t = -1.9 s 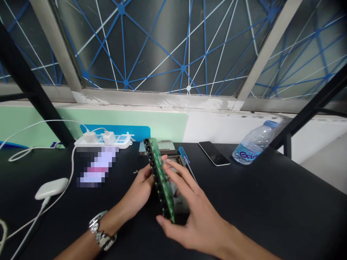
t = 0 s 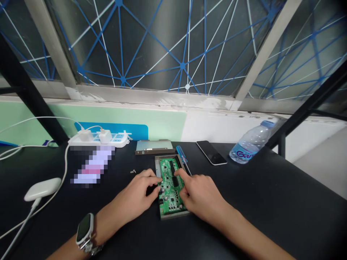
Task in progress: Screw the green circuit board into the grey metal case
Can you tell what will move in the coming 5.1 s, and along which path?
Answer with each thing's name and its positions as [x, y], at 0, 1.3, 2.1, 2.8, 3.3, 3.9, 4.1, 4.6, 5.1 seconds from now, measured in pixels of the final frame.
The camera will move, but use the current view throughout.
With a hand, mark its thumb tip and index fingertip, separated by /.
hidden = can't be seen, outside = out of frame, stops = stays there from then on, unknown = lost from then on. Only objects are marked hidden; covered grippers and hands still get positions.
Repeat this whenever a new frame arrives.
blue-handled screwdriver: [185, 162] [185, 162] [185, 162] [190, 167] [209, 155] [208, 158] [211, 160] [198, 127] [185, 126]
left hand: [161, 186]/[166, 186] [136, 170]/[137, 174] [154, 174]/[156, 176] [158, 176]/[159, 170] [158, 178]/[161, 173] [158, 180]/[162, 176] [160, 180]/[165, 176] [165, 167]/[169, 165] [172, 157]/[174, 158]
right hand: [188, 189]/[178, 177] [190, 191]/[183, 168] [181, 192]/[177, 168] [187, 166]/[191, 168] [191, 162]/[189, 163] [188, 167]/[183, 169] [186, 169]/[181, 169] [178, 146]/[177, 148] [174, 139]/[175, 142]

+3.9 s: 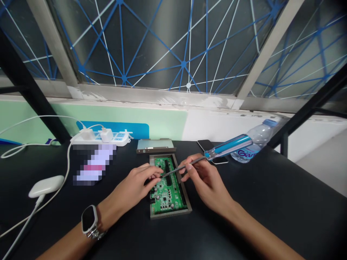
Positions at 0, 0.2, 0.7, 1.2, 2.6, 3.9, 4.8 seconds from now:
blue-handled screwdriver: [209, 155] [210, 156] [194, 125] [182, 124] [175, 129] stops
left hand: [159, 178]/[163, 175] [161, 178]/[166, 175] [166, 165]/[170, 163] [172, 155]/[175, 157] [171, 154]/[174, 154] [175, 152]/[175, 152] [176, 152]/[174, 151]
right hand: [188, 166]/[184, 167] [187, 167]/[182, 168] [179, 144]/[178, 147] [175, 138]/[175, 141] [168, 143]/[173, 146] [170, 141]/[173, 143] [169, 140]/[173, 143]

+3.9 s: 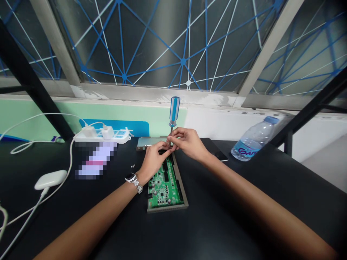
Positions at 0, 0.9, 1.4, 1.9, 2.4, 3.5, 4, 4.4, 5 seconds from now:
left hand: [173, 149]/[173, 149] [174, 149]/[172, 148] [173, 147]/[177, 147] [174, 149]/[171, 148] [172, 148]/[176, 147] [172, 148]/[175, 147] [171, 148]/[175, 147] [169, 148]/[173, 147] [159, 153]/[163, 154]
right hand: [168, 138]/[171, 139] [167, 137]/[172, 140] [170, 137]/[167, 135] [168, 137]/[173, 138] [170, 137]/[168, 137] [168, 133]/[172, 134] [172, 127]/[174, 127] [171, 127]/[176, 127] [172, 126]/[178, 127]

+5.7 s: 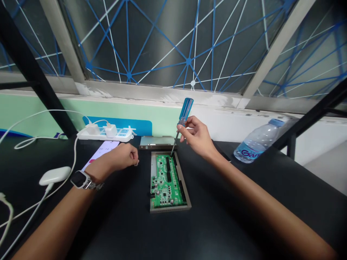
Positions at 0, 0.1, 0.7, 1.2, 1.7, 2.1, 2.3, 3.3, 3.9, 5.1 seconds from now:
blue-handled screwdriver: [181, 125] [181, 125] [182, 125] [190, 124] [191, 124] [191, 124] [191, 124] [172, 119] [170, 115] [162, 116]
small silver screw: [137, 163] hidden hidden hidden hidden [158, 151] [158, 151] hidden hidden hidden
left hand: [135, 162]/[136, 164] [136, 163]/[136, 164] [157, 152]/[154, 158] [157, 150]/[153, 155] [157, 151]/[155, 156] [159, 155]/[156, 155] [159, 157]/[158, 156] [156, 155]/[156, 158] [155, 151]/[156, 153] [157, 153]/[156, 155]
right hand: [178, 126]/[184, 127] [177, 128]/[183, 127] [177, 127]/[179, 126] [181, 124]/[188, 124] [181, 123]/[189, 125] [182, 124]/[189, 124] [181, 124]/[188, 125] [164, 123]/[167, 122] [161, 118]/[164, 115] [156, 119]/[159, 116]

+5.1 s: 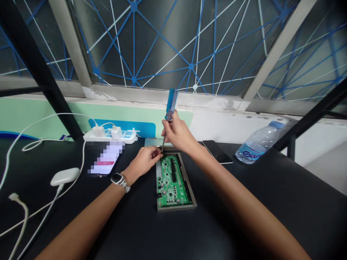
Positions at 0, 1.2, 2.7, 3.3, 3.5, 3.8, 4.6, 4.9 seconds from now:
blue-handled screwdriver: [168, 119] [166, 127] stops
left hand: [162, 155]/[161, 157] [164, 151]/[164, 150] [169, 148]/[167, 146] [167, 147]/[169, 149] [167, 148]/[170, 151] [169, 149]/[167, 145] [166, 148]/[169, 148] [168, 150]/[166, 147]
right hand: [163, 122]/[165, 120] [161, 130]/[162, 128] [160, 136]/[162, 139] [161, 139]/[159, 136] [162, 139]/[159, 138] [162, 138]/[163, 139] [163, 138]/[160, 137] [162, 137]/[165, 138]

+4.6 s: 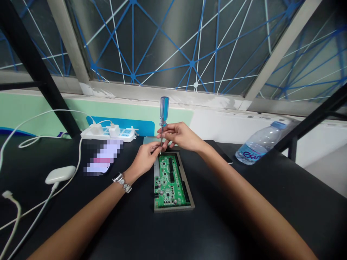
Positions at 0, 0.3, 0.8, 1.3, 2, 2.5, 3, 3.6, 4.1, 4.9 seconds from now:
left hand: [164, 147]/[168, 147] [166, 149]/[164, 146] [164, 147]/[165, 147] [166, 149]/[165, 146] [164, 147]/[167, 148] [163, 147]/[166, 147] [163, 147]/[168, 147] [162, 148]/[167, 147] [157, 152]/[161, 154] [157, 152]/[161, 153]
right hand: [161, 136]/[158, 135] [160, 136]/[163, 137] [159, 135]/[160, 132] [160, 135]/[163, 137] [159, 135]/[163, 138] [161, 128]/[163, 128] [162, 128]/[170, 130] [163, 128]/[168, 126] [163, 127]/[168, 126] [160, 128]/[165, 126]

